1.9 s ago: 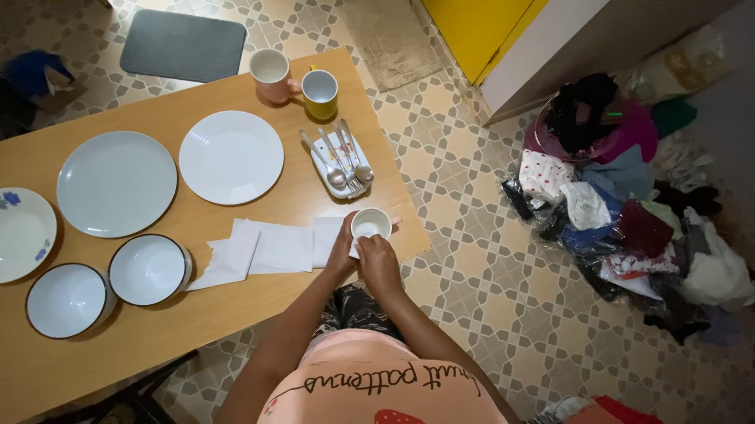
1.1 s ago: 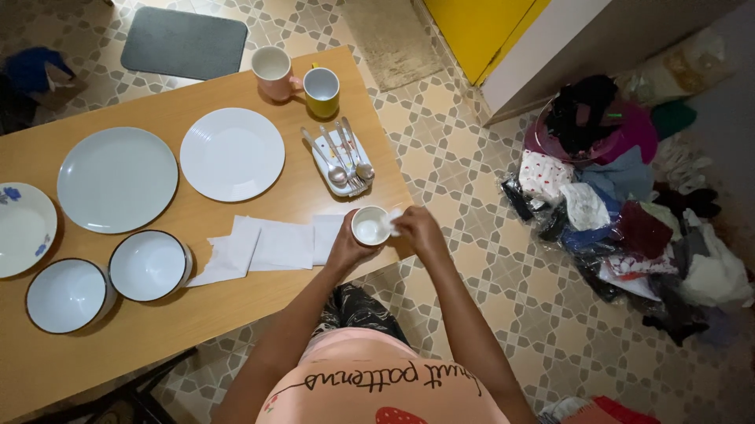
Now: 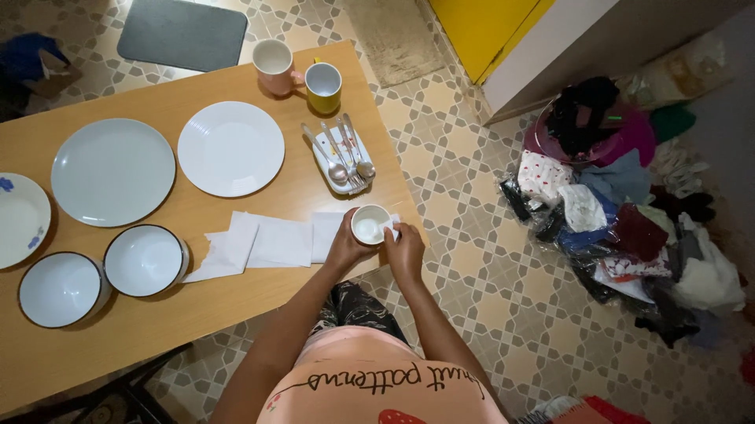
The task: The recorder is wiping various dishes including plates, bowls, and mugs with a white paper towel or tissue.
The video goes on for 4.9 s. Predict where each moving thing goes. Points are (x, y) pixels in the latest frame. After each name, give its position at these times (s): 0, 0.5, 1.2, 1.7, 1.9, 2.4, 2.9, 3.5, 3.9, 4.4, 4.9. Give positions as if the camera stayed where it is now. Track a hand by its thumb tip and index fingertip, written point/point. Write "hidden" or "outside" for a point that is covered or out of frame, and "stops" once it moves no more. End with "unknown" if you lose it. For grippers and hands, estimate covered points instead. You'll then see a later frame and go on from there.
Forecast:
white paper tissue: (392, 227) (380, 212) (348, 218) (345, 224) (351, 230) (379, 239) (394, 216) (392, 233) (366, 241) (338, 215) (346, 230)
left hand: (383, 247)/(363, 208) (383, 246)/(364, 211) (377, 244)/(367, 218) (364, 236)/(366, 231) (364, 230)/(362, 208) (380, 248)/(363, 209) (387, 247)/(364, 212) (384, 251)/(364, 211) (377, 237)/(363, 211) (361, 231)/(363, 229) (365, 234)/(359, 212)
right hand: (387, 229)/(395, 229) (380, 210)/(382, 207) (351, 224)/(353, 221) (355, 245)/(352, 239) (360, 252)/(358, 248) (387, 258)/(376, 249) (399, 232)/(394, 224) (392, 231)/(393, 220) (363, 250)/(382, 231) (341, 217)/(343, 217) (350, 248)/(346, 242)

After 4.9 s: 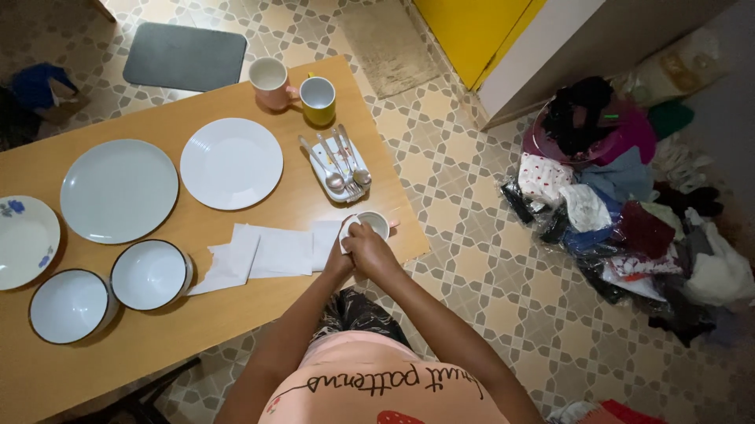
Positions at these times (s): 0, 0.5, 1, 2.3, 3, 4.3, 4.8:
white paper tissue: (346, 233) (365, 211) (383, 238) (364, 214) (363, 253) (391, 244) (442, 253)
left hand: (365, 237)/(359, 216) (382, 259)/(364, 217) (381, 258)/(362, 218) (387, 255)/(363, 217) (375, 250)/(358, 217) (330, 274)/(328, 250) (370, 292)/(371, 273)
right hand: (350, 251)/(346, 246) (372, 224)/(368, 216) (392, 237)/(395, 236) (379, 223)/(368, 215) (373, 250)/(373, 246) (400, 251)/(396, 233) (450, 264)/(448, 250)

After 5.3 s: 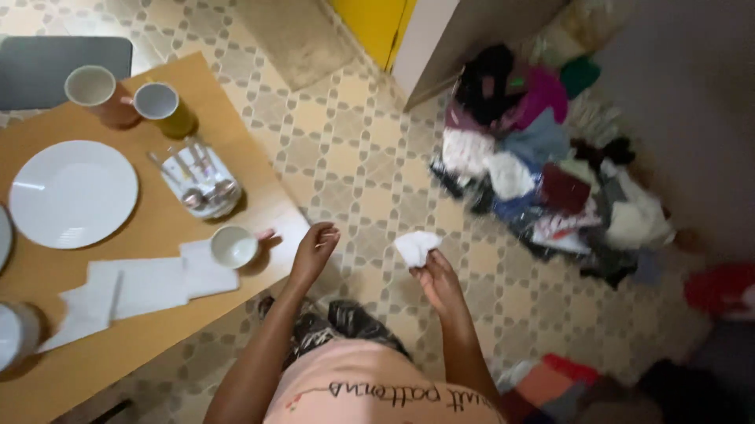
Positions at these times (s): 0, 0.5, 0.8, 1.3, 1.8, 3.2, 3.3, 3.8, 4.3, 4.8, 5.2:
white paper tissue: (416, 247) (401, 154) (365, 96) (312, 25) (203, 2) (64, 14) (64, 11) (59, 5) (57, 15) (74, 57) (82, 86)
yellow mug: (163, 108) (163, 108) (163, 108) (163, 108) (163, 108) outside outside outside outside outside (33, 34)
left hand: (337, 236)/(332, 224) (312, 162)/(308, 155) (292, 130)/(287, 127) (249, 84)/(241, 84) (199, 103)/(180, 122) (82, 30)/(37, 51) (77, 27)/(35, 50) (70, 32)/(30, 63) (79, 48)/(50, 81) (103, 77)/(73, 95) (113, 103)/(105, 112)
right hand: (430, 251)/(424, 239) (412, 159)/(404, 150) (377, 94)/(368, 94) (323, 20)/(319, 23) outside (67, 1)/(65, 12) outside/(65, 10) outside/(64, 3) (60, 1)/(55, 12) (77, 46)/(69, 53) (95, 77)/(75, 82)

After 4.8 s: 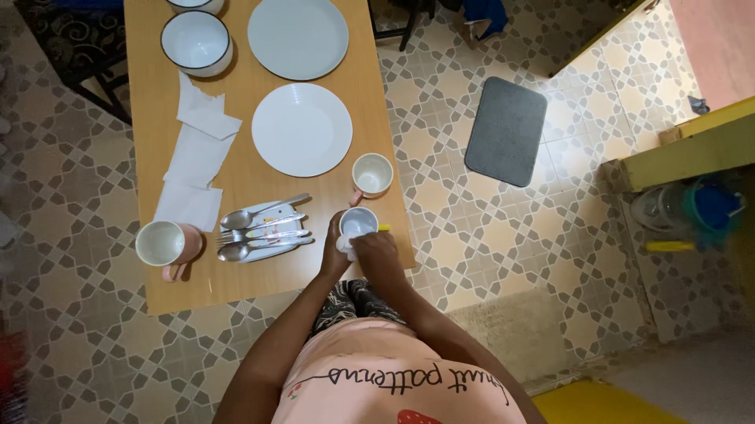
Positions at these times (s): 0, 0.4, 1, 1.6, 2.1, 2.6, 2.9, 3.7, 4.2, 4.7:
white paper tissue: (346, 244) (331, 233) (366, 225) (359, 223) (333, 234) (341, 250) (351, 240) (354, 205) (369, 196) (341, 218)
left hand: (364, 239)/(347, 211) (351, 232)/(352, 218) (363, 246)/(343, 209) (366, 246)/(343, 212) (367, 251)/(350, 218) (336, 219)/(345, 207) (364, 241)/(347, 206) (369, 246)/(348, 209) stops
right hand: (361, 248)/(352, 240) (340, 246)/(336, 228) (373, 237)/(366, 231) (364, 219)/(366, 215) (336, 229)/(330, 224) (346, 257)/(338, 255) (359, 246)/(351, 241) (357, 217)/(353, 208) (382, 204)/(378, 190) (350, 217)/(341, 208)

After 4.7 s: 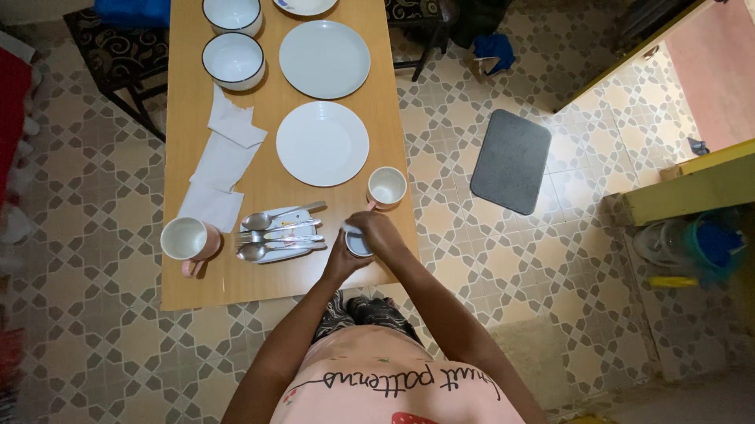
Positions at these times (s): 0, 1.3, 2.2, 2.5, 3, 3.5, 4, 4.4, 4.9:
white paper tissue: (349, 227) (374, 233) (375, 242) (366, 257) (373, 241) (373, 231) (344, 231) (342, 243) (350, 223)
right hand: (357, 226)/(349, 218) (377, 238)/(379, 228) (374, 240)/(383, 241) (372, 248)/(378, 258) (372, 237)/(380, 239) (373, 230)/(381, 231) (354, 228)/(349, 223) (352, 265)/(350, 263) (354, 228)/(356, 225)

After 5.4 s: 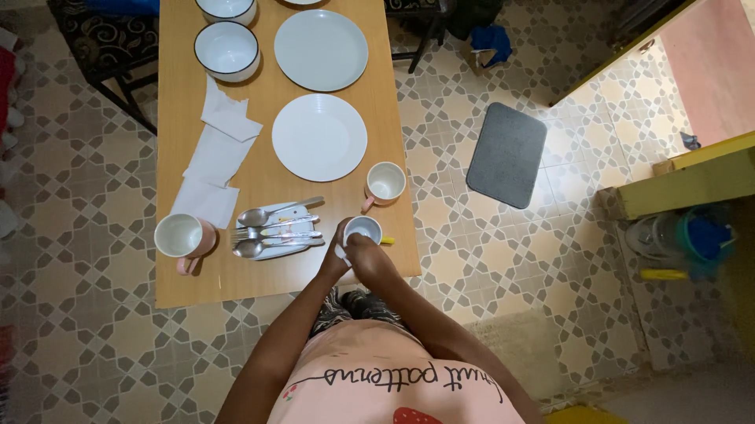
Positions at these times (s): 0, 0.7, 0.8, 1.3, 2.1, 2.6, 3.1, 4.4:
white paper tissue: (342, 252) (340, 232) (342, 231) (366, 222) (382, 234) (375, 258) (376, 231) (346, 255)
left hand: (367, 247)/(356, 219) (371, 253)/(358, 227) (373, 256)/(364, 232) (376, 256)/(358, 220) (376, 255)/(355, 221) (377, 252)/(350, 220) stops
right hand: (347, 257)/(347, 257) (349, 250)/(341, 241) (350, 245)/(346, 240) (372, 221)/(368, 217) (384, 243)/(385, 226) (381, 265)/(378, 244) (375, 232)/(379, 225) (353, 261)/(354, 260)

